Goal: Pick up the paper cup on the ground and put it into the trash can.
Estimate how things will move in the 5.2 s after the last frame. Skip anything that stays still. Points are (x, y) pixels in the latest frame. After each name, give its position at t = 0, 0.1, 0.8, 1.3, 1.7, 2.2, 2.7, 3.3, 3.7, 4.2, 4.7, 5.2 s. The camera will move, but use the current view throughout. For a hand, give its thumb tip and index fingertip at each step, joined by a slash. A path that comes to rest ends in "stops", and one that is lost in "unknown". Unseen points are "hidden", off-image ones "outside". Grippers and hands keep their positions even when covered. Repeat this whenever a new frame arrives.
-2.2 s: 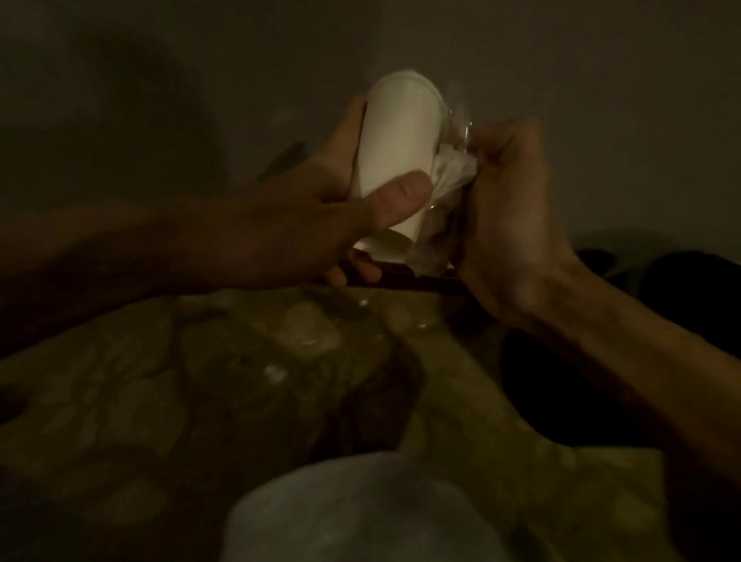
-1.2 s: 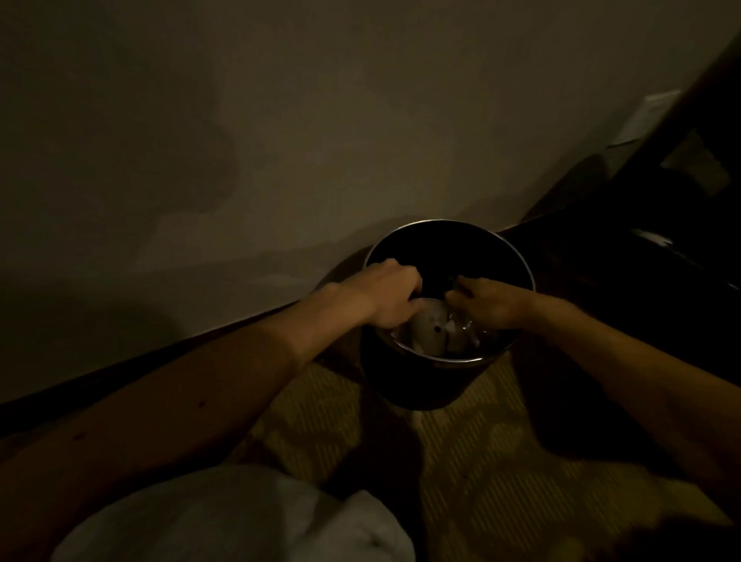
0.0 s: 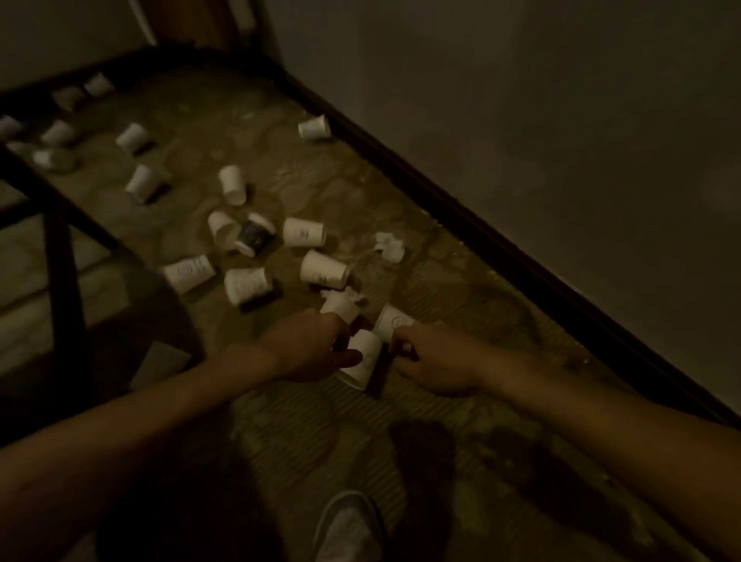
white paper cup with line drawing: (361, 357) (361, 357) (359, 358) (355, 385) (377, 367) (402, 365) (441, 297) (427, 317) (476, 297) outside hidden hidden
white paper cup with cartoon dog: (339, 308) (339, 308) (339, 308) (339, 308) (341, 309) (329, 309) (349, 310) (374, 314) (418, 294) outside hidden hidden
white paper cup with smiley face: (394, 324) (394, 324) (394, 324) (394, 324) (394, 324) (394, 324) (394, 324) (402, 326) (448, 311) outside hidden hidden
left hand: (361, 352)/(342, 355) (349, 356)/(337, 357) (362, 365)/(352, 357) (347, 366)/(350, 371) (347, 316)/(324, 294) (342, 322)/(321, 295) (348, 299)/(363, 310) (376, 308)/(393, 316) (426, 290)/(432, 293) outside unknown
right hand: (391, 358)/(389, 348) (379, 367)/(378, 354) (378, 378)/(350, 341) (349, 407)/(349, 374) (355, 377)/(371, 361) (377, 368)/(390, 365) (435, 272)/(427, 286) (417, 297)/(410, 312) (466, 270)/(456, 289) outside unknown

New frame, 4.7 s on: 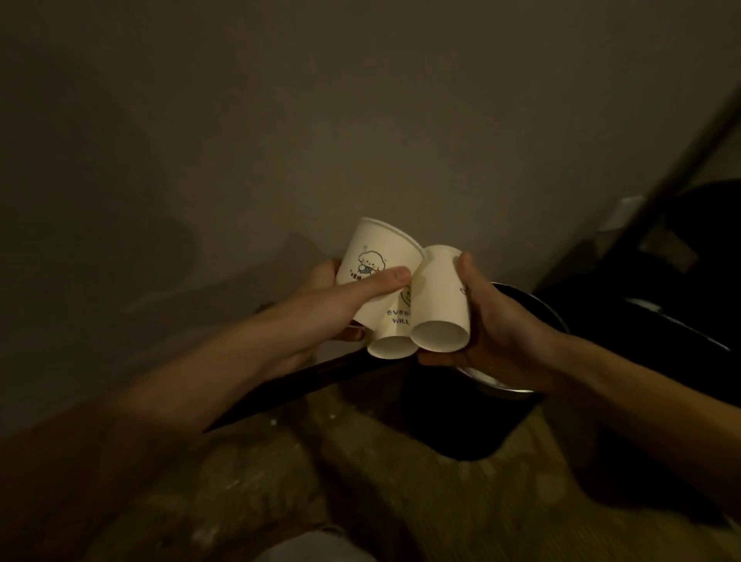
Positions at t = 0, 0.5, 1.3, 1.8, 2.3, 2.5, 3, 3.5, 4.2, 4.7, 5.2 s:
white paper cup with line drawing: (440, 299) (519, 332) hidden hidden hidden hidden hidden hidden hidden hidden hidden
white paper cup with cartoon dog: (377, 269) (486, 305) hidden hidden hidden hidden hidden hidden hidden hidden hidden
white paper cup with smiley face: (396, 324) (488, 358) hidden hidden hidden hidden hidden hidden hidden hidden hidden
left hand: (412, 277)/(385, 270) (506, 308)/(472, 310) (397, 262)/(376, 263) unknown
right hand: (460, 254)/(413, 283) (528, 305)/(510, 326) (407, 329)/(420, 335) outside outside outside outside outside outside outside outside

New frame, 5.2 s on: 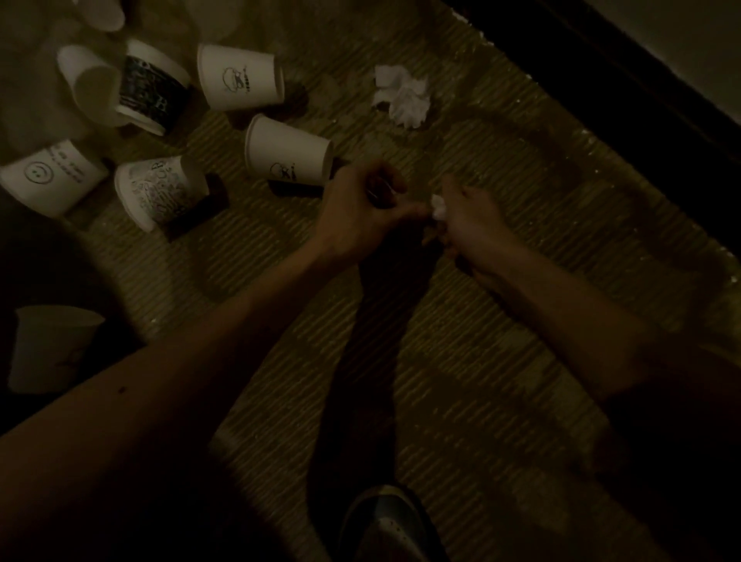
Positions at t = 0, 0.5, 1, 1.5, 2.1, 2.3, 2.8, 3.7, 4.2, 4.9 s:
crumpled white paper wad: (402, 95) (408, 98) (444, 203) (346, 189) (320, 179) (301, 200) hidden hidden hidden hidden
white paper cup with round logo: (288, 152) (288, 152) (288, 152) (288, 152) (294, 184) (288, 216) (273, 219) outside hidden hidden
white paper cup covered in doodles: (160, 191) (160, 191) (160, 191) (160, 191) (160, 191) (160, 191) (173, 186) outside hidden hidden
left hand: (428, 205)/(406, 193) (433, 136)/(423, 91) (448, 193)/(433, 202) (313, 193)/(320, 182) (267, 167)/(284, 186) (262, 193)/(271, 221) (217, 217)/(173, 147) unknown
right hand: (441, 176)/(428, 206) (471, 180)/(470, 199) (464, 157)/(430, 199) (321, 143)/(321, 170) (264, 222)/(300, 171) (261, 247)/(278, 196) (239, 237)/(267, 199) unknown

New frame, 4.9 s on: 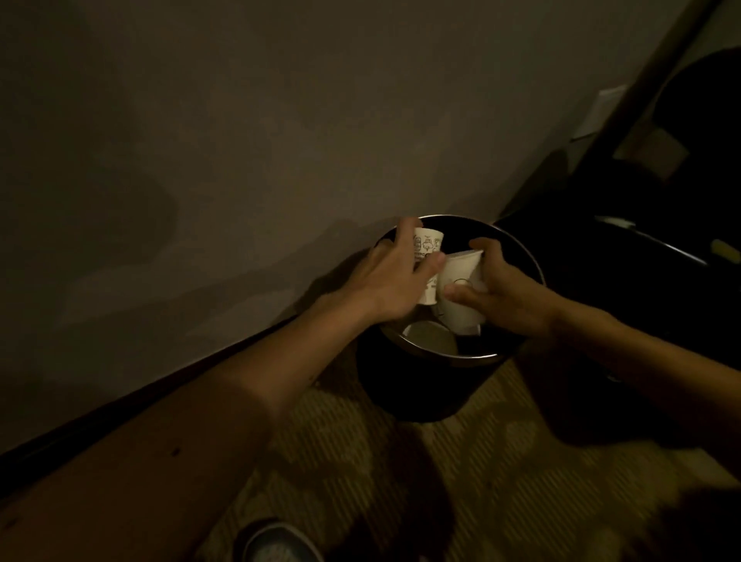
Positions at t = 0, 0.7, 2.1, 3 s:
crumpled white paper wad: (307, 325) (505, 304) stops
left hand: (440, 250)/(423, 229) (274, 223)/(215, 237) unknown
right hand: (443, 287)/(465, 240) (319, 291)/(325, 265) unknown

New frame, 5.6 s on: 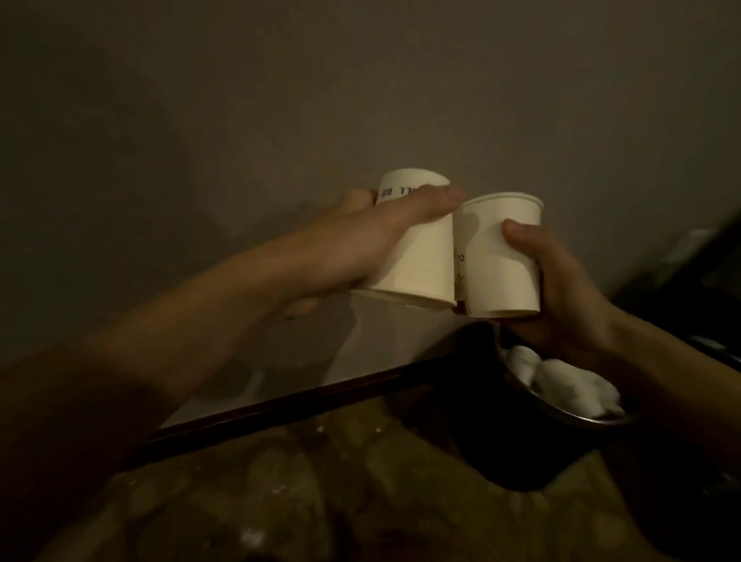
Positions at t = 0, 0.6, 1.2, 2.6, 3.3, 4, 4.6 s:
white paper cup with small drawing: (501, 255) (610, 323) (597, 338) hidden hidden hidden hidden
white paper cup with smiley face: (410, 240) (572, 322) (554, 349) hidden hidden hidden hidden
white paper cup with round logo: (460, 267) (584, 319) (565, 328) hidden hidden hidden hidden
left hand: (460, 205)/(419, 217) (606, 293)/(554, 308) (569, 330)/(539, 309) unknown
right hand: (495, 235)/(455, 233) (603, 301)/(584, 316) (576, 338)/(607, 306) outside unknown

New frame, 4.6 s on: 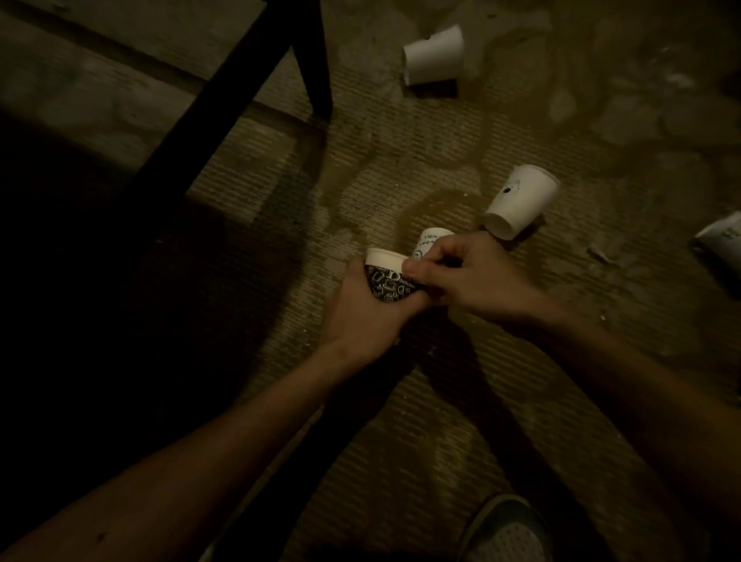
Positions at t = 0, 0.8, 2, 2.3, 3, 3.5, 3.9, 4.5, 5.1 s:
black patterned paper cup: (391, 278) (377, 259) (414, 224) (409, 247) hidden hidden hidden hidden hidden
white paper cup with smiley face: (432, 243) (429, 277) (431, 285) (421, 324) hidden hidden hidden hidden hidden
white paper cup with black-nosed animal face: (521, 202) (521, 202) (510, 232) (505, 250) hidden hidden hidden hidden hidden
left hand: (443, 295)/(392, 268) (379, 233)/(421, 257) (424, 200)/(452, 234) (419, 227)/(453, 260) unknown
right hand: (398, 263)/(413, 278) (432, 258)/(436, 263) (511, 224)/(500, 241) (534, 267)/(494, 260) unknown

